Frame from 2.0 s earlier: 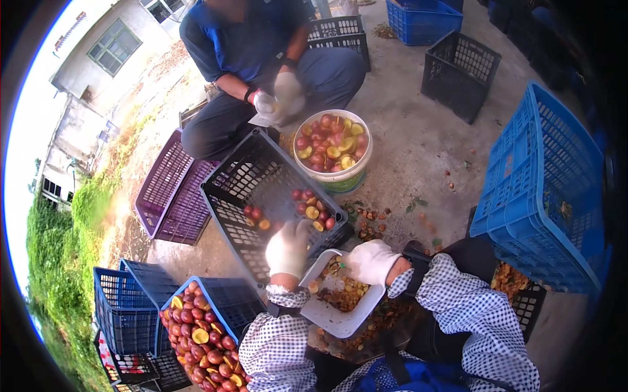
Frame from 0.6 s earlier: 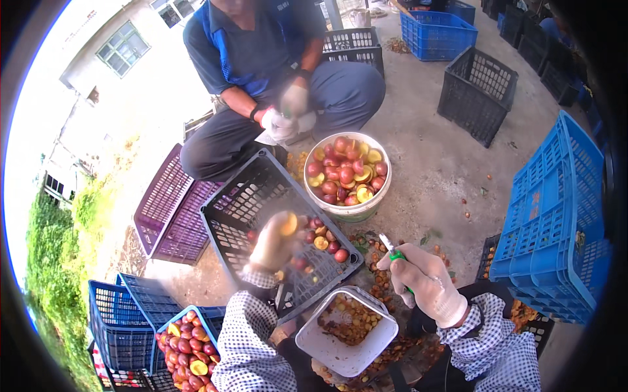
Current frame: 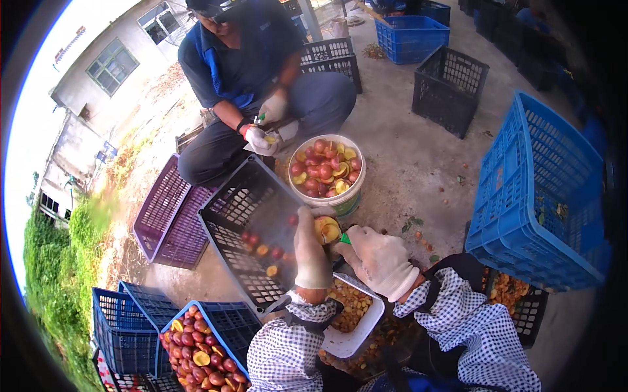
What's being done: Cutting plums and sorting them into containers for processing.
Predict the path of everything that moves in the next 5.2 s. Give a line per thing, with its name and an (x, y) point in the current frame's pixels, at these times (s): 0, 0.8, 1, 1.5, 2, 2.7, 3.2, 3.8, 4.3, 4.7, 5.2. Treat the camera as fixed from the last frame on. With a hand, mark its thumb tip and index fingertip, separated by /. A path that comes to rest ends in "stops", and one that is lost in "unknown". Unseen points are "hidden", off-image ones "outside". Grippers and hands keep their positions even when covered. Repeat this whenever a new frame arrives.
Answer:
green-handled pitting tool: (344, 238) (344, 273) (341, 279) (346, 323) (347, 280) (356, 287) (354, 266) (337, 243) (329, 260) (321, 266) (340, 297)
red plum half with yellow flesh: (327, 230) (321, 259) (327, 276) (326, 252) (310, 210) hidden hidden hidden hidden hidden hidden
red plum half with yellow flesh: hidden hidden hidden hidden hidden hidden (286, 253) (316, 239) (316, 255) (313, 255) (301, 199)
left hand: (302, 209)/(330, 212) (314, 234)/(328, 246) (324, 249)/(329, 263) (309, 227)/(333, 242) (316, 218)/(316, 201) (281, 255)/(277, 252) (284, 238)/(289, 238) (300, 216)/(328, 223) (303, 229)/(325, 241) (311, 242)/(317, 254) (284, 188)/(301, 199)
right hand: (341, 249)/(355, 243) (332, 259)/(338, 284) (339, 288)/(346, 275) (347, 324)/(349, 320) (349, 288)/(356, 283) (355, 293)/(366, 285) (352, 274)/(359, 265) (333, 254)/(346, 246) (325, 267)/(341, 261) (319, 266)/(330, 274) (339, 303)/(353, 297)

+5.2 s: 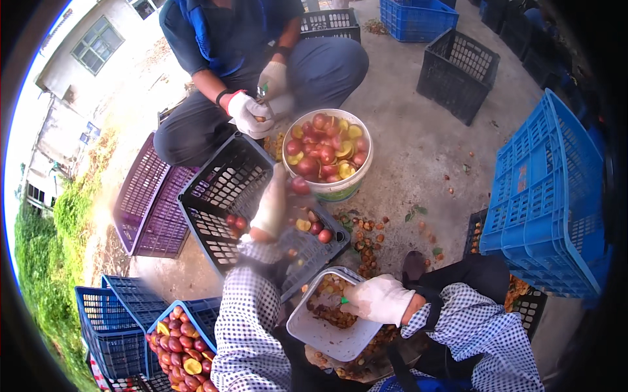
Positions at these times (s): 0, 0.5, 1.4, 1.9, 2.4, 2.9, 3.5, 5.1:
green-handled pitting tool: (344, 301) (366, 305) (352, 243) (363, 240) (347, 259) (351, 293) (363, 299) (363, 242)
red plum half with yellow flesh: hidden hidden (331, 253) (331, 248) (332, 254) (328, 267) hidden hidden
left hand: (280, 172)/(299, 184) (282, 269)/(270, 258) (307, 203)/(340, 210) (305, 228)/(338, 230) (300, 227)/(340, 240) (333, 258)/(335, 254) (275, 162)/(280, 169) (286, 229)/(325, 227)
right hand: (345, 308)/(359, 300) (369, 313)/(380, 303) (331, 267)/(338, 243) (359, 255)/(364, 243) (346, 270)/(363, 261) (340, 288)/(343, 305) (366, 307)/(374, 299) (359, 257)/(358, 236)

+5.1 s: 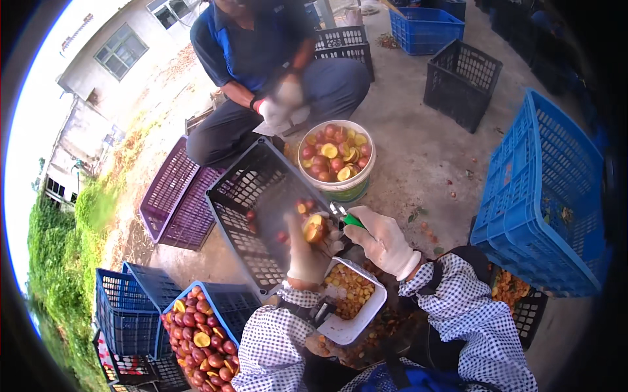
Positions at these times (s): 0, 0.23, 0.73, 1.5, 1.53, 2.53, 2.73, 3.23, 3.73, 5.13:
green-handled pitting tool: (351, 220) (346, 229) (345, 239) (331, 261) (331, 261) (333, 249) (336, 254) (335, 256) (338, 259) (369, 288)
red plum half with yellow flesh: (314, 229) (320, 229) (328, 236) (323, 254) (323, 255) hidden hidden (321, 248) (329, 250) hidden
left hand: (294, 213)/(326, 213) (296, 214)/(326, 211) (300, 212)/(336, 224) (317, 229)/(326, 240) (316, 229)/(326, 240) (318, 226)/(326, 233) (326, 241)/(327, 235) (324, 249)/(323, 240) (314, 233)/(331, 247) (341, 245)/(329, 229)
right hand: (347, 232)/(348, 217) (347, 237)/(347, 221) (345, 248)/(354, 236) (344, 269)/(342, 256) (343, 269)/(342, 255) (344, 257)/(342, 238) (338, 262)/(348, 252) (334, 263)/(347, 257) (335, 265)/(339, 265) (384, 291)/(380, 284)

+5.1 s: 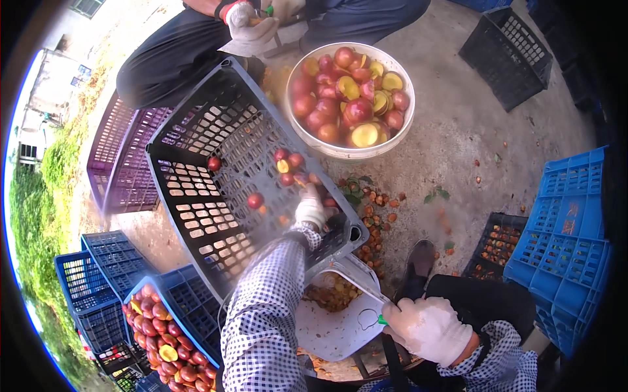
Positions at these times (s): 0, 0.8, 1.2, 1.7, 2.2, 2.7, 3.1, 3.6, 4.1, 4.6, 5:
green-handled pitting tool: (382, 319) (377, 309) (378, 311) (420, 279) (372, 296) (369, 324) (342, 293) (367, 312) (381, 319) (387, 298) (422, 277)
red plum half with yellow flesh: hidden hidden hidden (332, 220) (350, 293) (331, 280) (322, 261) (359, 86) hidden hidden hidden
red plum half with yellow flesh: hidden hidden hidden hidden hidden hidden hidden hidden hidden (290, 193) (395, 257)
left hand: (336, 212)/(322, 187) (334, 203)/(318, 196) (328, 203)/(315, 194) (297, 172)/(352, 206) (341, 274)/(361, 265) (339, 268)/(342, 262) (306, 227)/(330, 252) (350, 90)/(347, 94) (308, 176)/(307, 170) (295, 178)/(301, 179) (361, 230)/(409, 220)
right hand: (400, 327)/(398, 317) (384, 322)/(391, 307) (385, 320)/(388, 310) (409, 298)/(426, 277) (367, 312)/(392, 301) (362, 307)/(348, 327) (340, 308)/(355, 296) (371, 323)/(379, 314) (383, 330)/(395, 317) (386, 315)/(395, 290) (408, 299)/(421, 281)

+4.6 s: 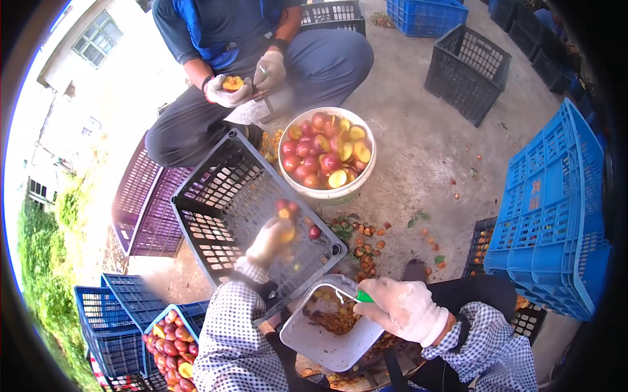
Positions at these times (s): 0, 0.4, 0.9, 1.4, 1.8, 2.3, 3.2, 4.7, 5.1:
green-handled pitting tool: (363, 296) (370, 264) (357, 273) (352, 275) (345, 283) (333, 297) (352, 344) (357, 283) (345, 293)
red plum half with yellow flesh: (286, 233) (346, 252) (329, 262) (332, 264) (328, 272) (316, 271) hidden hidden hidden
left hand: (288, 221)/(293, 222) (314, 233)/(353, 227) (307, 246)/(343, 240) (322, 256)/(346, 247) (308, 250)/(334, 255) (303, 239)/(326, 255) (296, 221)/(293, 221) (290, 252)/(340, 250) (308, 247)/(331, 263)
right hand: (365, 310)/(369, 289) (361, 280)/(373, 269) (353, 286)/(369, 277) (346, 287)/(365, 281) (339, 294)/(357, 287) (337, 312)/(343, 310) (357, 354)/(364, 342) (351, 297)/(373, 286) (343, 304)/(363, 295)

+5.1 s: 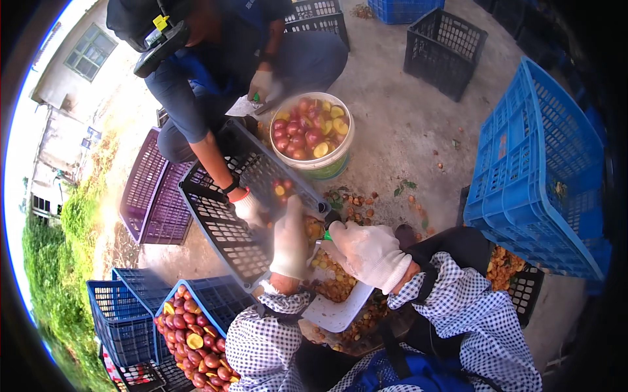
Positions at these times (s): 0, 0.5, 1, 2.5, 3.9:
green-handled pitting tool: (328, 235) (327, 234) (326, 239) (384, 172) (397, 191)
red plum half with yellow flesh: (313, 228) (313, 227) (311, 227) (324, 182) hidden
left hand: (294, 195)/(315, 211) (294, 200)/(313, 211) (297, 203)/(317, 223) (307, 143)/(340, 154) (269, 149)/(276, 151)
right hand: (326, 245)/(343, 237) (324, 244)/(340, 236) (317, 253)/(330, 244) (363, 196)/(370, 179) (377, 207)/(375, 204)

